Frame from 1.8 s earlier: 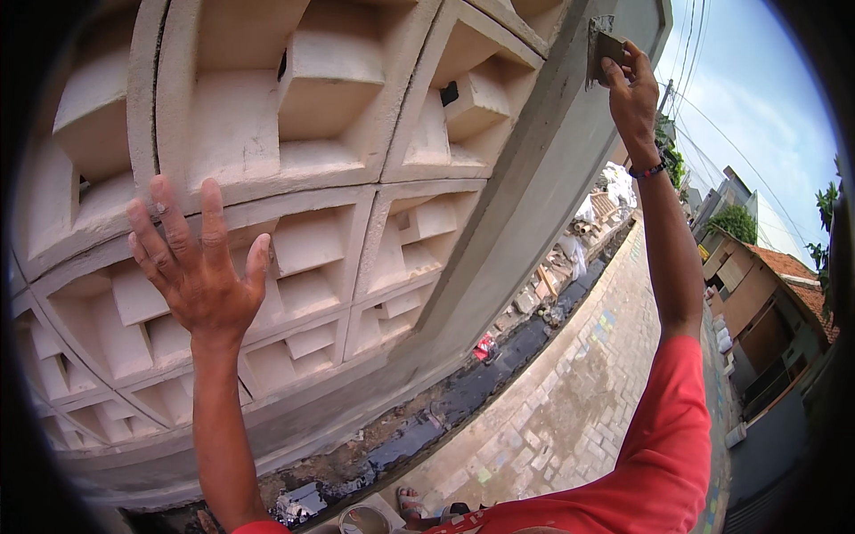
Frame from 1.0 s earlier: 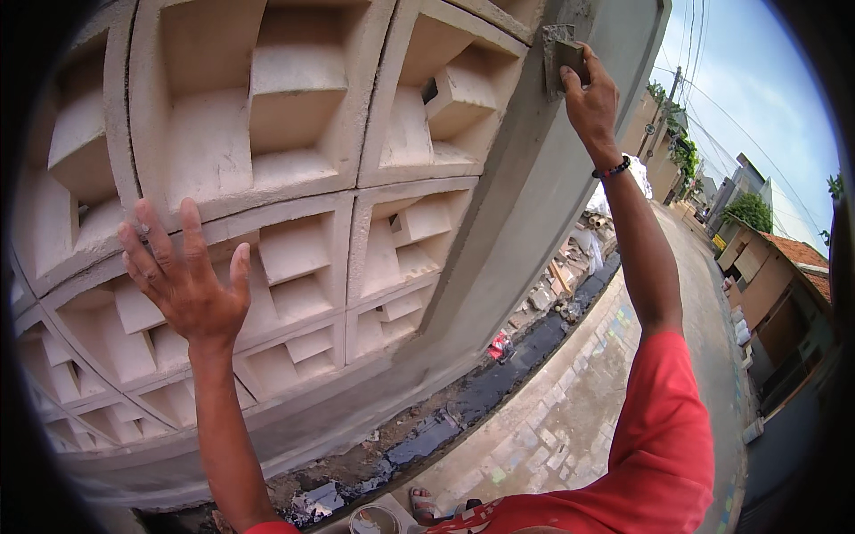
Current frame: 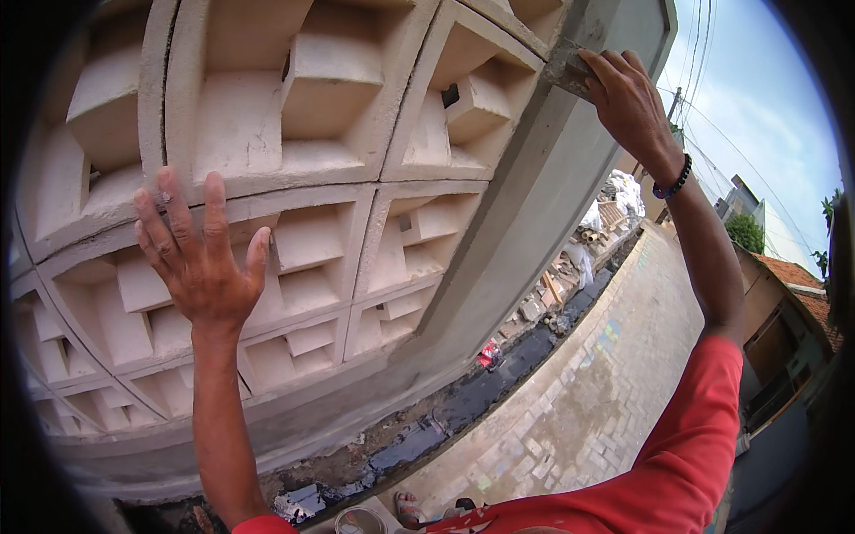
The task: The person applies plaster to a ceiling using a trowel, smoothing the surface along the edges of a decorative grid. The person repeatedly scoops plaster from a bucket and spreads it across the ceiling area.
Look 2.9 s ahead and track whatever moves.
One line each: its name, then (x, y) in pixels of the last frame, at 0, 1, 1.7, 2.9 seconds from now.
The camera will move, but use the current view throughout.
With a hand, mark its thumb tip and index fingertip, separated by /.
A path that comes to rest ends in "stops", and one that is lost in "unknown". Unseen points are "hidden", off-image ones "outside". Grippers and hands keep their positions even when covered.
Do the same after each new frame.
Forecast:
small plastering trowel: (570, 71) (593, 48) (535, 150) (500, 202)
left hand: (260, 225)/(219, 171) (246, 227)/(205, 176) (241, 224)/(202, 174) (254, 219)/(216, 168)
right hand: (592, 81)/(580, 58) (604, 58)/(610, 41) (535, 171)/(556, 144) (500, 218)/(516, 192)

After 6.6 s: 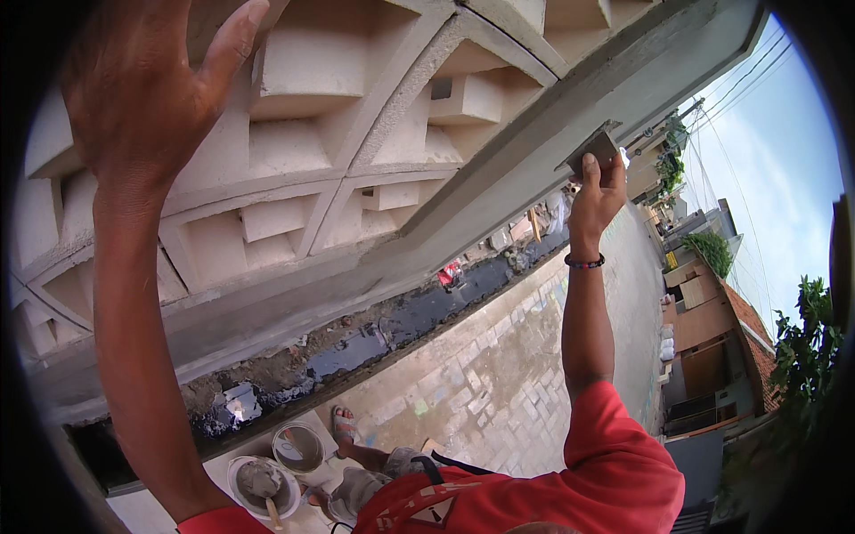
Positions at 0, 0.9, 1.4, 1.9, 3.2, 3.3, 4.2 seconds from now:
small plastering trowel: (590, 151) (493, 190) (461, 282) (370, 427) (438, 345) (447, 293) (406, 209)
right hand: (588, 154)/(604, 141) (493, 202)/(509, 182) (486, 280)/(467, 264) (376, 425)/(363, 418) (449, 329)/(430, 333) (461, 279)/(440, 278) (403, 198)/(386, 205)

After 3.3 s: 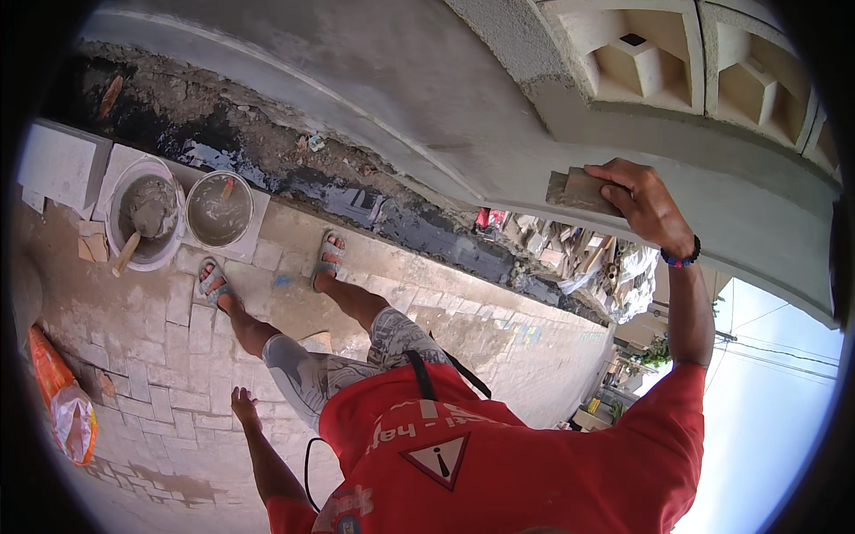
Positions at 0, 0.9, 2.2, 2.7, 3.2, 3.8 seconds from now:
small plastering trowel: (580, 191) (605, 100) (643, 103) (792, 158) (635, 136) (612, 109)
left hand: (240, 387)/(235, 383) (283, 389)/(277, 387) (293, 378)/(288, 374) (279, 361)/(272, 357) (283, 358)/(276, 352) (300, 359)/(291, 354)
right hand: (608, 191)/(591, 171) (617, 89)/(598, 78) (657, 97)/(636, 85) (805, 162)/(795, 135) (641, 151)/(635, 138) (624, 127)/(614, 112)

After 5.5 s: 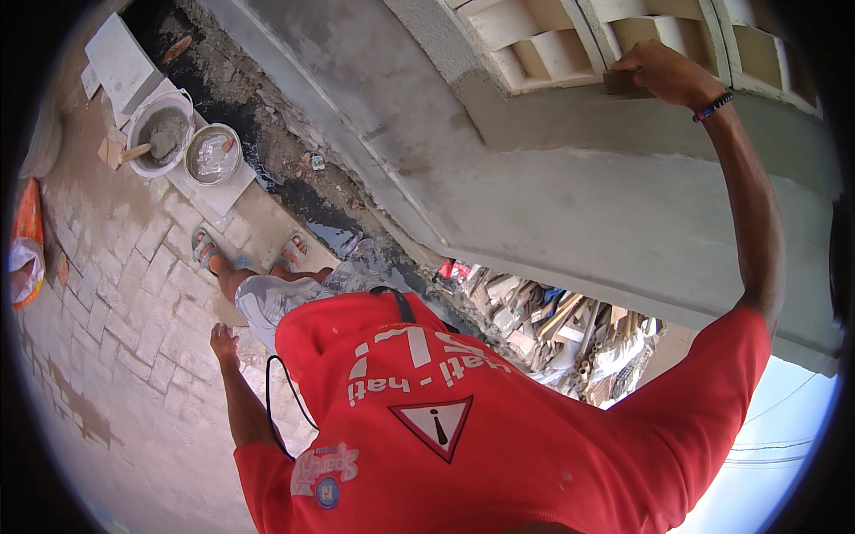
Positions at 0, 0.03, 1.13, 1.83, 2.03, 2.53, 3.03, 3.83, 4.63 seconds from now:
small plastering trowel: (624, 85) (633, 85) (604, 117) (582, 155) (569, 99) (553, 130) (545, 136) (574, 73) (762, 103)
left hand: (222, 323)/(218, 320) (221, 321)/(217, 318) (223, 307)/(219, 303) (224, 310)/(220, 306) (225, 313)/(221, 309) (225, 319)/(222, 314) (230, 321)/(225, 317) (226, 303)/(222, 299) (217, 303)/(215, 299)
right hand: (639, 79)/(617, 68) (649, 78)/(626, 65) (633, 137)/(616, 115) (599, 164)/(581, 146) (593, 119)/(580, 96) (571, 145)/(557, 128) (562, 145)/(546, 128) (592, 58)/(572, 50) (769, 105)/(749, 76)

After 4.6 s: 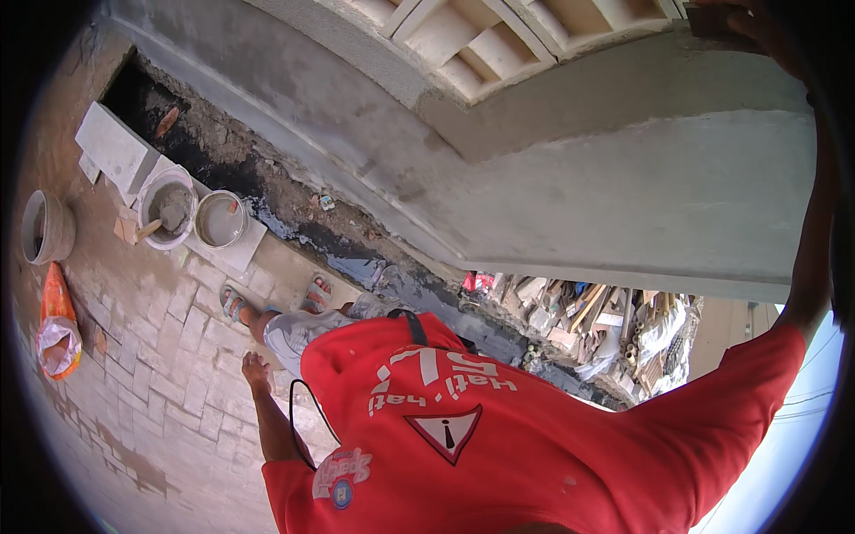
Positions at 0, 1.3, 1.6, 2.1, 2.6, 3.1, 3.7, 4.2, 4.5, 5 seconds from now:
small plastering trowel: (716, 27) (596, 64) (643, 63) (502, 148) (552, 98) (511, 132) (560, 104) (651, 65) (465, 154) (648, 141)
left hand: (251, 352)/(249, 348) (244, 342)/(242, 337) (230, 331)/(228, 327) (231, 315)/(229, 310) (218, 328)/(217, 323) (173, 320)/(174, 318) (192, 296)/(192, 290) (204, 300)/(206, 296) (196, 313)/(196, 306) (199, 304)/(197, 299)
right hand: (724, 25)/(692, 1) (616, 103)/(608, 72) (661, 105)/(665, 74) (510, 169)/(502, 147) (556, 136)/(564, 108) (514, 163)/(530, 140) (568, 134)/(569, 109) (655, 108)/(666, 79) (471, 176)/(469, 153) (643, 152)/(659, 144)

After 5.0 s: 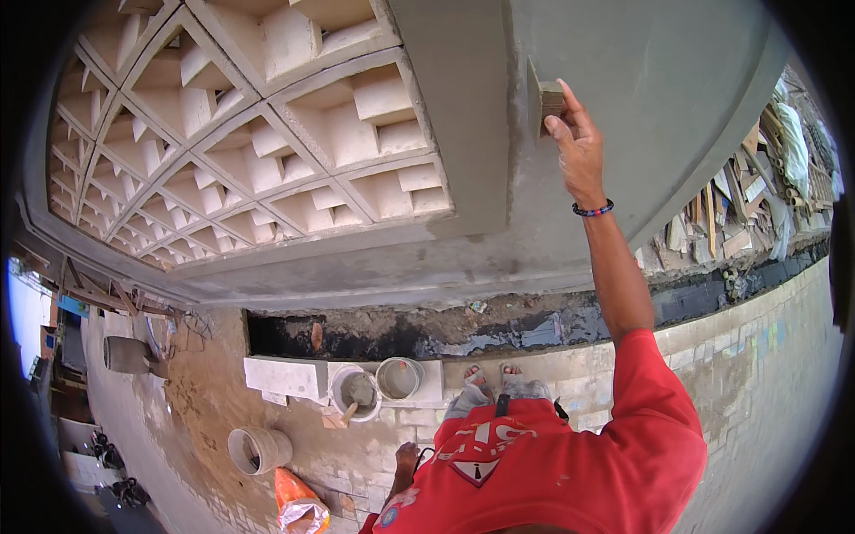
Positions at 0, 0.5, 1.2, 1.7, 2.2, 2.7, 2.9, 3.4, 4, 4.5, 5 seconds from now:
small plastering trowel: (544, 101) (521, 218) (444, 201) (472, 191) (471, 202) (525, 124) (521, 166) (532, 194) (499, 163) (504, 215) (459, 198)
left hand: (410, 441)/(407, 439) (363, 435)/(363, 433) (362, 430)/(362, 426) (368, 430)/(366, 428) (370, 427)/(369, 425) (374, 429)/(372, 427) (376, 428)/(374, 426) (365, 430)/(363, 427) (372, 446)/(370, 444) stops
right hand: (548, 118)/(556, 85) (523, 222)/(527, 200) (459, 214)/(461, 191) (487, 208)/(481, 188) (485, 217)/(476, 198) (535, 135)/(538, 102) (524, 178)/(525, 152) (531, 202)/(540, 180) (522, 179)/(504, 156) (514, 223)/(511, 203) (464, 219)/(467, 200)

